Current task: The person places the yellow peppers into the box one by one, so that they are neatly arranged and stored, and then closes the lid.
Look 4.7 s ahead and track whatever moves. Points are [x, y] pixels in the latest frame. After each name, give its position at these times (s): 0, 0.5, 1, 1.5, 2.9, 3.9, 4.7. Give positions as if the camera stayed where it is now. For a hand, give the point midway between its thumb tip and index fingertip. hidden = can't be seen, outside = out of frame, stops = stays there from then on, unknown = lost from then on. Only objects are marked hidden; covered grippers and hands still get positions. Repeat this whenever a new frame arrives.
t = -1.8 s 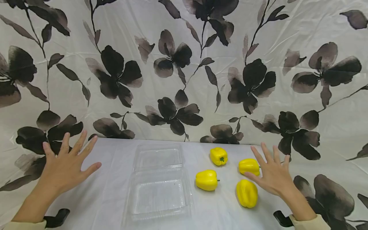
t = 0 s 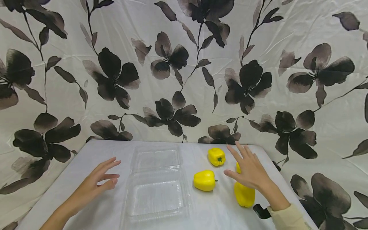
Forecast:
yellow bell pepper: [204, 181] [204, 181] [204, 181] [204, 181] [204, 181] [202, 172] [174, 170]
left hand: [115, 169] [121, 178] [124, 186] [126, 189] [130, 187] stops

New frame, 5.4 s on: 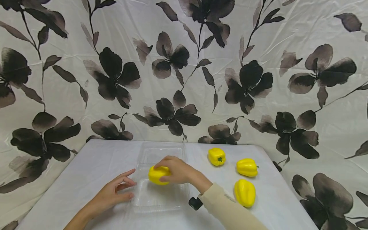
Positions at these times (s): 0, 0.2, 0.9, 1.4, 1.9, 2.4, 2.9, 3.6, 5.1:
yellow bell pepper: [160, 175] [157, 176] [153, 177] [151, 179] [150, 179] stops
right hand: [153, 173] [151, 173] [146, 175] [145, 177] [144, 178] [143, 179] [142, 179] [155, 169] [206, 150]

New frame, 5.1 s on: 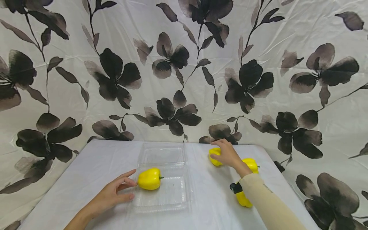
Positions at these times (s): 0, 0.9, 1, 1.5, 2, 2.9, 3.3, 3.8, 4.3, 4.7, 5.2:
yellow bell pepper: [217, 157] [217, 158] [217, 158] [216, 158] [211, 155] [191, 160] [183, 167] [172, 177] [162, 186] [156, 190] [152, 192]
right hand: [205, 149] [207, 154] [207, 154] [208, 155] [204, 152] [185, 160] [178, 168] [169, 177] [159, 184] [154, 187] [149, 189]

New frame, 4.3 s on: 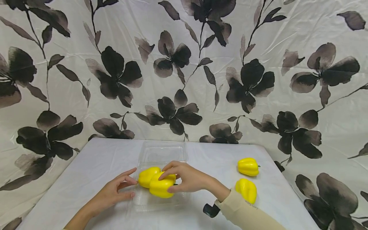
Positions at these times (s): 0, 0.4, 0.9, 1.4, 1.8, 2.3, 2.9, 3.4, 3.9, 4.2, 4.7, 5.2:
yellow bell pepper: [162, 185] [156, 189] [152, 191] [151, 192] [150, 193] [150, 194] [150, 196] [150, 196] [149, 196] stops
right hand: [159, 183] [154, 185] [150, 188] [148, 189] [147, 189] [147, 190] [147, 192] [147, 194] [145, 197] stops

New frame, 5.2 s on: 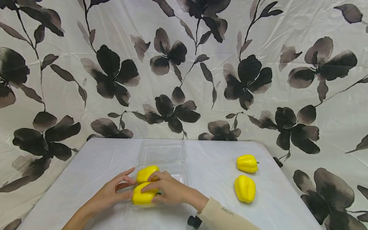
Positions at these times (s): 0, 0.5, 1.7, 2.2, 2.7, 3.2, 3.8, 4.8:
right hand: [142, 194] [144, 194] [178, 175] [205, 163] [226, 157] [234, 157] [237, 161] [237, 161]

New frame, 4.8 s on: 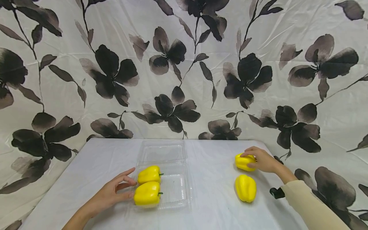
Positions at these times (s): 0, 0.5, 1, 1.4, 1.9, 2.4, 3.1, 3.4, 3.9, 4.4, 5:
yellow bell pepper: [246, 162] [232, 160] [216, 160] [204, 163] [189, 165] [180, 168] [174, 170] [174, 171] [173, 173] stops
right hand: [237, 160] [225, 158] [210, 159] [198, 162] [184, 165] [175, 167] [168, 170] [168, 170] [167, 173] stops

